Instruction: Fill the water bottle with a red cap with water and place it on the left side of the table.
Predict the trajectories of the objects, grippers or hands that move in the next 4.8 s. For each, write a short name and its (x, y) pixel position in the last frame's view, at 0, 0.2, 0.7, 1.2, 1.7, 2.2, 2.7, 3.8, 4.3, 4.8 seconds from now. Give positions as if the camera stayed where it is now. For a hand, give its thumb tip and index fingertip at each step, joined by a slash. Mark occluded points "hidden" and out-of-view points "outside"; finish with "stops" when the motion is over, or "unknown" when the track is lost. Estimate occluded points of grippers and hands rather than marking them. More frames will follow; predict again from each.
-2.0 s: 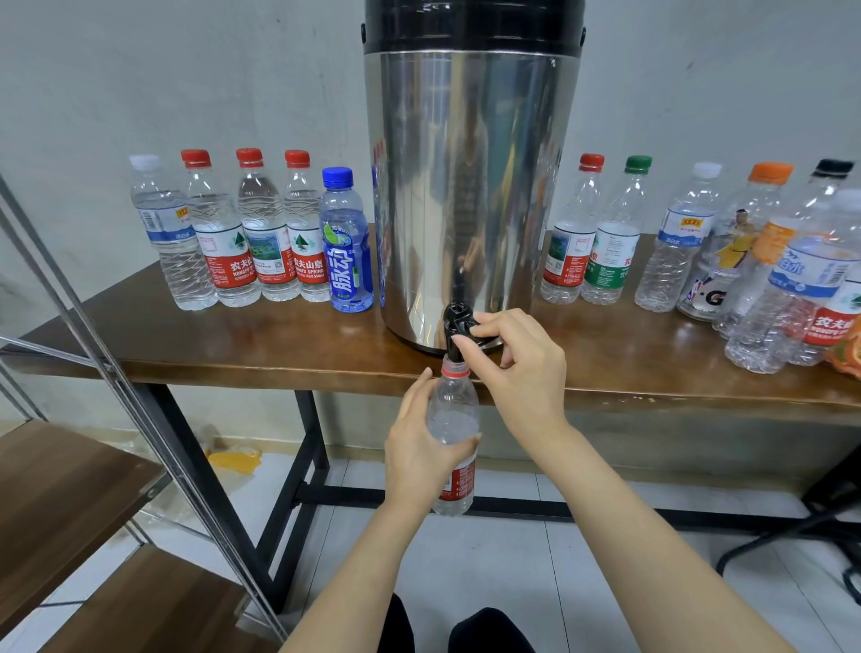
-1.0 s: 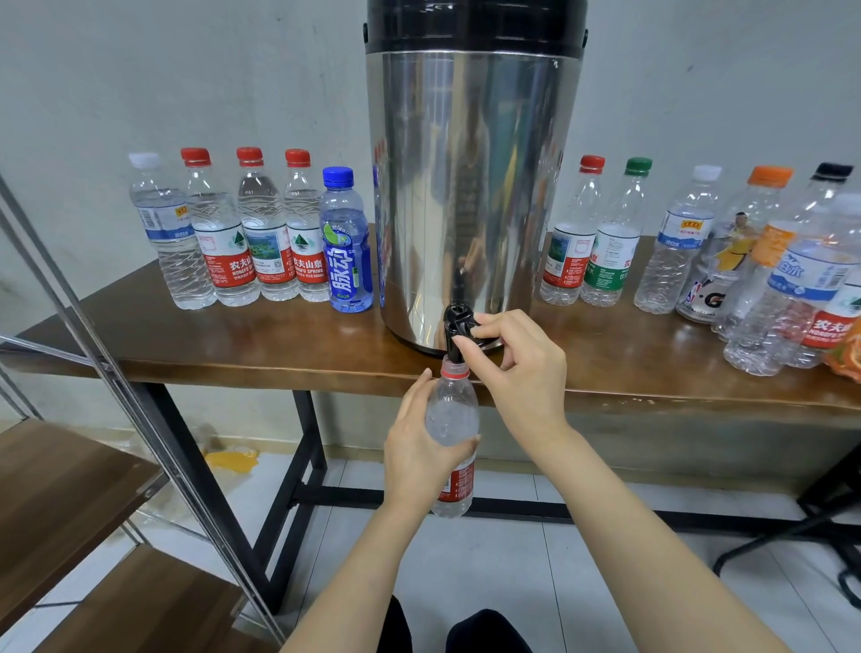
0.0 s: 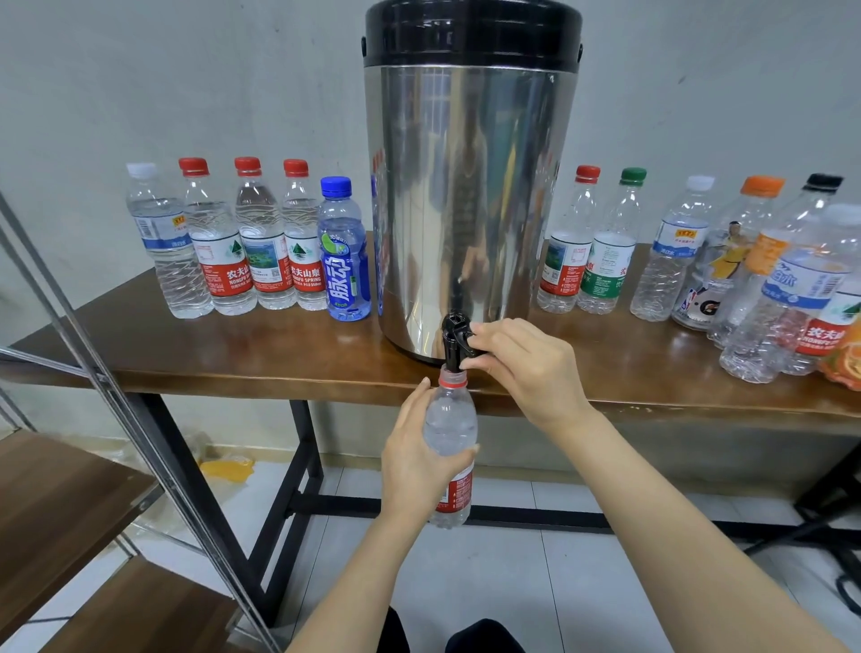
clear water bottle with red label: (451, 450) (450, 449) (448, 449) (435, 473) (363, 474) (308, 482) (286, 480) (167, 273) (157, 253) (160, 258)
red bottle cap: hidden hidden hidden (535, 372) (374, 375) (294, 392) (269, 389) (136, 182) (122, 170) (125, 171)
black dispenser tap lever: (465, 339) (463, 338) (453, 300) stops
left hand: (479, 446)/(440, 383) (479, 447)/(441, 384) (476, 448)/(442, 383) (464, 477)/(439, 418) (400, 477)/(363, 408) (350, 485)/(307, 407) (327, 480)/(288, 404) (197, 260)/(120, 218) (189, 254)/(106, 224) (218, 309)/(217, 293)
right hand: (469, 344)/(480, 335) (463, 340)/(477, 335) (468, 286)/(461, 295) (523, 371)/(523, 360) (369, 386)/(352, 365) (272, 416)/(295, 385) (282, 391)/(285, 367) (253, 325)/(261, 302) (252, 349)/(261, 334) (269, 319)/(267, 300)

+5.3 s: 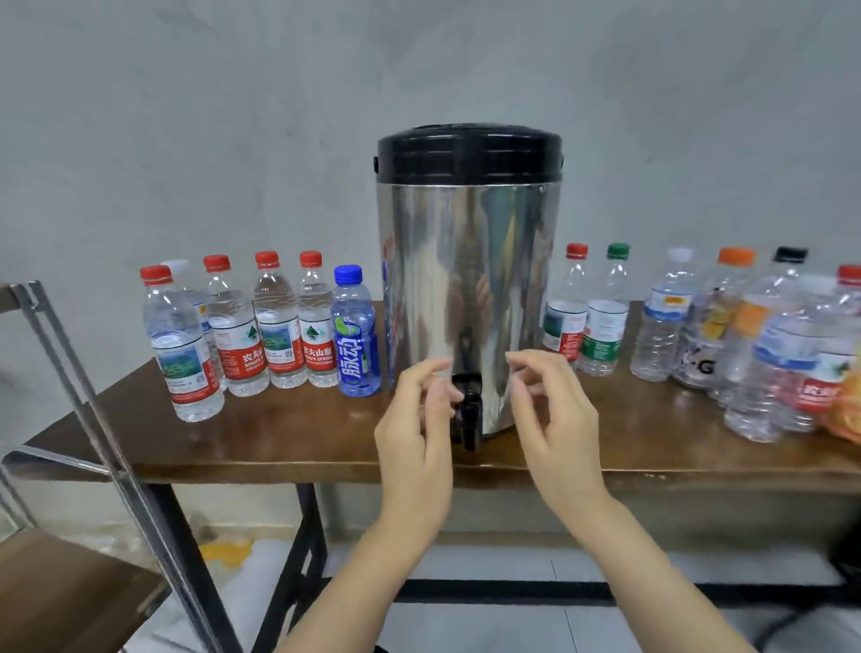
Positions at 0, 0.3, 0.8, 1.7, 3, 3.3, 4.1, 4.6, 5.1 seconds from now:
clear water bottle with red label: (566, 311) (566, 311) (566, 311) (601, 374) (497, 530) (494, 532) (463, 566) (473, 532) (475, 527)
red bottle cap: (577, 249) (577, 249) (577, 249) (627, 295) (517, 438) (519, 442) (570, 435) stops
left hand: (436, 383)/(451, 361) (577, 394)/(586, 372) (591, 387)/(584, 377) (616, 413)/(562, 365) (534, 546)/(498, 474) (537, 548)/(495, 468) (493, 558)/(454, 497) (501, 529)/(454, 465) (508, 522)/(464, 456)
right hand: (516, 379)/(505, 355) (601, 358)/(610, 327) (566, 257)/(575, 230) (604, 306)/(612, 284) (492, 445)/(474, 413) (504, 448)/(494, 427) (554, 436)/(561, 423) (550, 409)/(555, 392) (458, 382)/(455, 368)

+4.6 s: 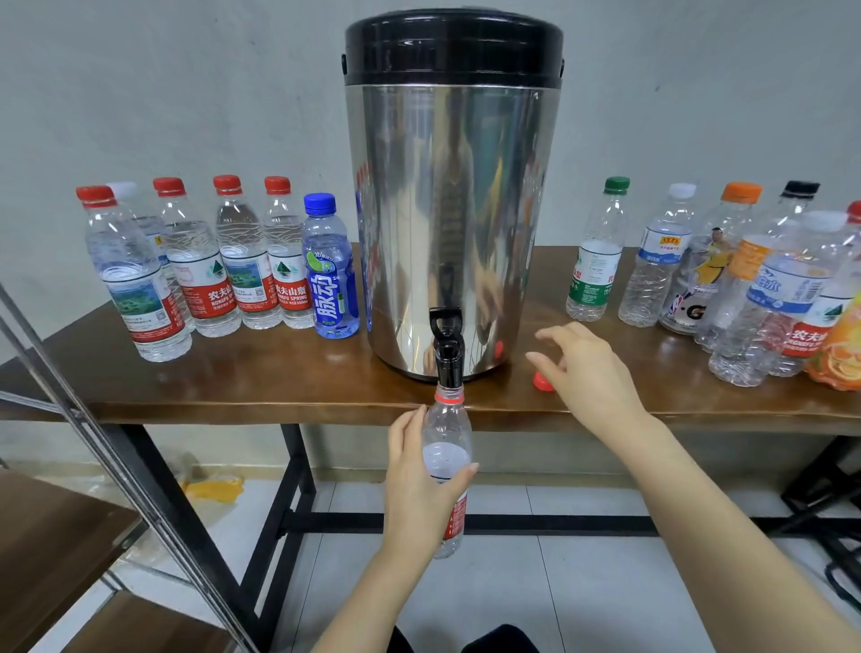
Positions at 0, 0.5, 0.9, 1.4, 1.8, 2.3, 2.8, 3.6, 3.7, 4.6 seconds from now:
black dispenser tap lever: (445, 322) (446, 319) (453, 356) (462, 353) (468, 346) stops
right hand: (530, 351)/(537, 334) (432, 319)/(430, 305) (474, 365)/(463, 364) (457, 367)/(470, 361) (482, 352)/(477, 353) stops

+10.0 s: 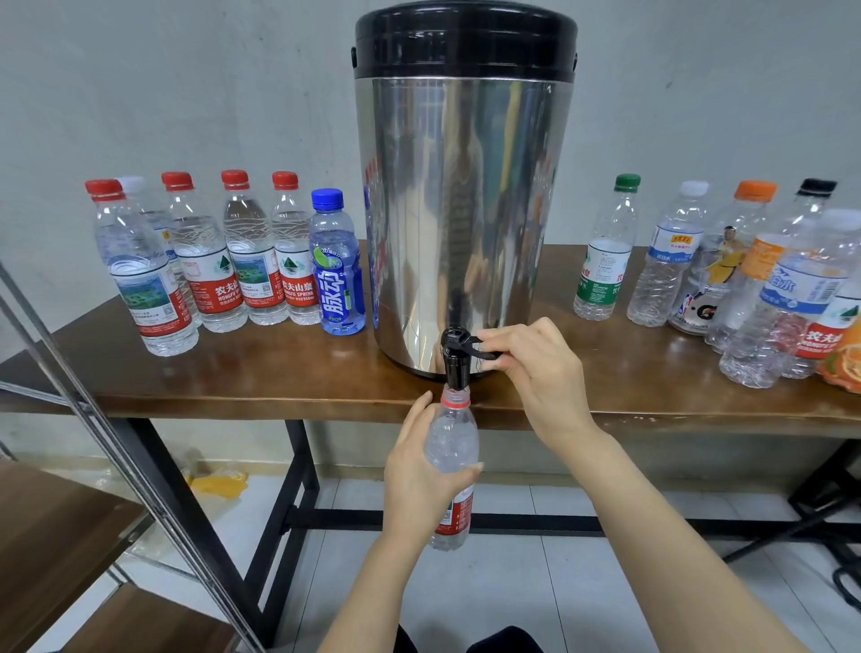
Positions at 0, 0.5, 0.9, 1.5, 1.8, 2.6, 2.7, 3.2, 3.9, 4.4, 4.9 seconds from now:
clear water bottle with red label: (452, 469) (454, 469) (451, 473) (406, 495) (361, 494) (288, 498) (290, 489) (238, 343) (209, 272) (200, 271) (194, 266)
red bottle cap: hidden (559, 375) (547, 371) (529, 364) (374, 375) (288, 391) (288, 384) (216, 232) (191, 194) (179, 191) (170, 186)
black dispenser tap lever: (474, 346) (452, 320) stops
left hand: (487, 466)/(460, 410) (483, 466)/(467, 409) (486, 472)/(462, 414) (441, 489)/(407, 435) (403, 480)/(364, 417) (347, 481)/(292, 407) (348, 473)/(296, 404) (288, 331)/(220, 261) (210, 292)/(99, 279) (203, 301)/(114, 290) (201, 313)/(144, 299)
right hand: (498, 346)/(483, 341) (434, 299)/(436, 308) (522, 333)/(529, 320) (515, 368)/(511, 343) (371, 387)/(348, 360) (288, 390)/(261, 364) (282, 392)/(270, 372) (198, 237)/(195, 220) (219, 329)/(250, 265) (213, 319)/(222, 270) (227, 323)/(242, 267)

